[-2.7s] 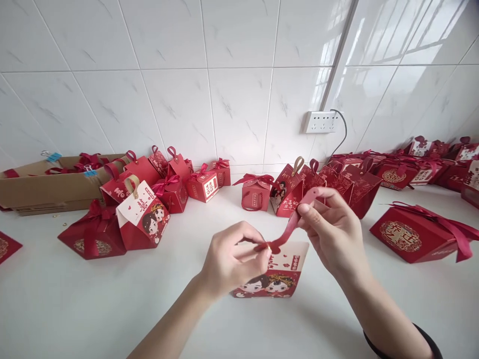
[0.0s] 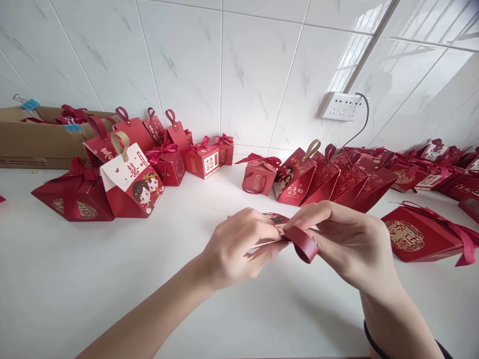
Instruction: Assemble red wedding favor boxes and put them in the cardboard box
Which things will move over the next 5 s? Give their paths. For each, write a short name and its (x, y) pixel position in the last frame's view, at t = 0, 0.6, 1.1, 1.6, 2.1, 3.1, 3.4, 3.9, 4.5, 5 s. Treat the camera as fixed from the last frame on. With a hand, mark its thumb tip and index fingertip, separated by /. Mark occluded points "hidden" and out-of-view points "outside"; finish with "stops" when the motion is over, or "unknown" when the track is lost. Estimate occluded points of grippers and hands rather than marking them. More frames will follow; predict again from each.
red favor box with cartoon couple: (268, 233) (273, 237) (277, 237) (269, 225) (272, 227) (269, 229) (274, 229) (274, 231) (288, 248) (272, 265)
dark red handle strap: (302, 242) (294, 214) (294, 233) (312, 293) (303, 300) (306, 292) (307, 293) (312, 291) (294, 224) (280, 207)
left hand: (286, 245)/(286, 243) (276, 229)/(279, 227) (281, 240)/(283, 239) (287, 272)/(291, 270) (278, 258)/(285, 269) (276, 250)/(290, 268) (276, 254)/(288, 272) (278, 254)/(292, 271) (281, 231)/(268, 202) (280, 227)/(268, 234)
right hand: (296, 229)/(297, 238) (290, 223)/(287, 205) (306, 241)/(300, 222) (384, 319)/(328, 277) (303, 292)/(291, 254) (310, 260)/(304, 275) (313, 259)/(309, 279) (317, 262)/(309, 276) (294, 235)/(296, 238) (281, 217)/(287, 230)

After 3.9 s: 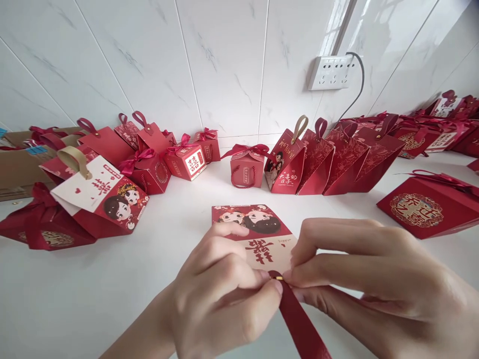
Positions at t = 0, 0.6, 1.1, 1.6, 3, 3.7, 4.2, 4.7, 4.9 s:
red favor box with cartoon couple: (253, 241) (261, 271) (251, 286) (240, 266) (236, 269) hidden hidden hidden hidden
dark red handle strap: (299, 321) (269, 236) (256, 211) (256, 211) (245, 229) hidden hidden hidden hidden
left hand: (258, 271)/(276, 292) (253, 246)/(226, 215) (257, 236)/(247, 245) (244, 232)/(241, 229) (182, 248)/(200, 241) unknown
right hand: (304, 278)/(296, 299) (271, 249)/(274, 252) (257, 224)/(268, 237) (255, 220)/(254, 225) (253, 250)/(267, 244) unknown

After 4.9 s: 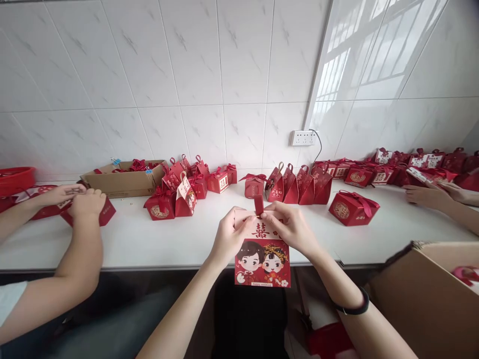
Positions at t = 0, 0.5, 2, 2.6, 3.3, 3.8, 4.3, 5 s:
red favor box with cartoon couple: (262, 254) (248, 207) (249, 206) (249, 206) (249, 206) (273, 220) (251, 190) (248, 179)
dark red handle strap: (259, 205) (252, 184) (250, 187) (250, 188) (252, 189) (271, 188) (259, 173) (244, 155)
left hand: (256, 214)/(254, 216) (247, 190)/(244, 191) (248, 193)/(249, 197) (247, 193)/(248, 197) (247, 192)/(247, 196) (262, 207)/(271, 213) (240, 189)/(246, 191) (240, 190)/(234, 179)
right hand: (262, 213)/(263, 219) (250, 185)/(252, 192) (250, 185)/(252, 192) (250, 190)/(253, 188) (250, 191)/(252, 195) (273, 182)/(263, 189) (265, 180)/(255, 183) (257, 187)/(256, 183)

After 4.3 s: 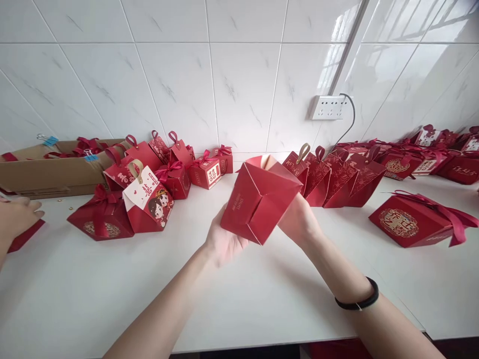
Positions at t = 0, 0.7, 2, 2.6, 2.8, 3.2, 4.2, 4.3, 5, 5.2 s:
red favor box with cartoon couple: (260, 199) (255, 181) (255, 191) (236, 214) (231, 214) (236, 208) (253, 191) (252, 192) (243, 204) (244, 207)
dark red handle strap: (278, 169) (249, 130) (247, 151) (215, 183) (213, 179) (225, 167) (268, 161) (269, 163) hidden hidden
left hand: (240, 199)/(250, 202) (239, 206)/(228, 179) (228, 208)/(235, 198) (209, 198)/(217, 195) (209, 191)/(212, 193) (202, 187)/(224, 186) (217, 191)/(226, 183) (230, 200)/(227, 182) (232, 199)/(224, 196) (229, 201)/(218, 187)
right hand: (286, 180)/(266, 185) (273, 197)/(269, 186) unknown

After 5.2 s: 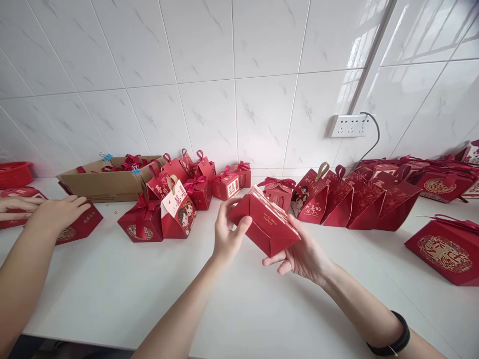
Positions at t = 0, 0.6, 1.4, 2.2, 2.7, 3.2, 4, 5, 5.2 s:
red favor box with cartoon couple: (264, 220) (268, 213) (272, 219) (270, 205) (211, 197) (262, 215) (267, 201) (275, 227) (272, 225)
left hand: (251, 213)/(241, 200) (268, 231)/(243, 195) (178, 251)/(185, 229) (140, 252)/(144, 234) (145, 233)/(169, 237) (242, 216)/(240, 207) (260, 229)/(261, 230) (260, 229)/(253, 217) (256, 227)/(252, 215)
right hand: (281, 214)/(259, 220) (288, 217)/(261, 218) (286, 213)/(268, 228) (299, 218)/(296, 201) (280, 230)/(274, 212) (287, 248)/(276, 228) (266, 244)/(273, 211) (318, 232)/(320, 218) (285, 240)/(288, 227)

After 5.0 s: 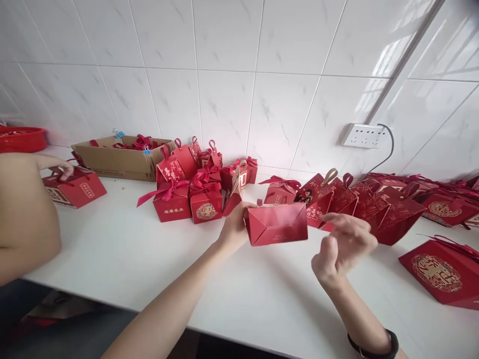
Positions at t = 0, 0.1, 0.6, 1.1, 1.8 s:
red favor box with cartoon couple: (275, 222) (274, 220) (269, 214) (276, 236) (288, 218)
left hand: (261, 223)/(256, 211) (257, 220)/(255, 209) (250, 217)/(251, 210) (265, 227)/(264, 216) (268, 214)/(273, 217)
right hand: (318, 231)/(323, 218) (285, 235)/(290, 223) (280, 233)/(283, 218) (297, 207)/(281, 226) (304, 206)/(303, 205)

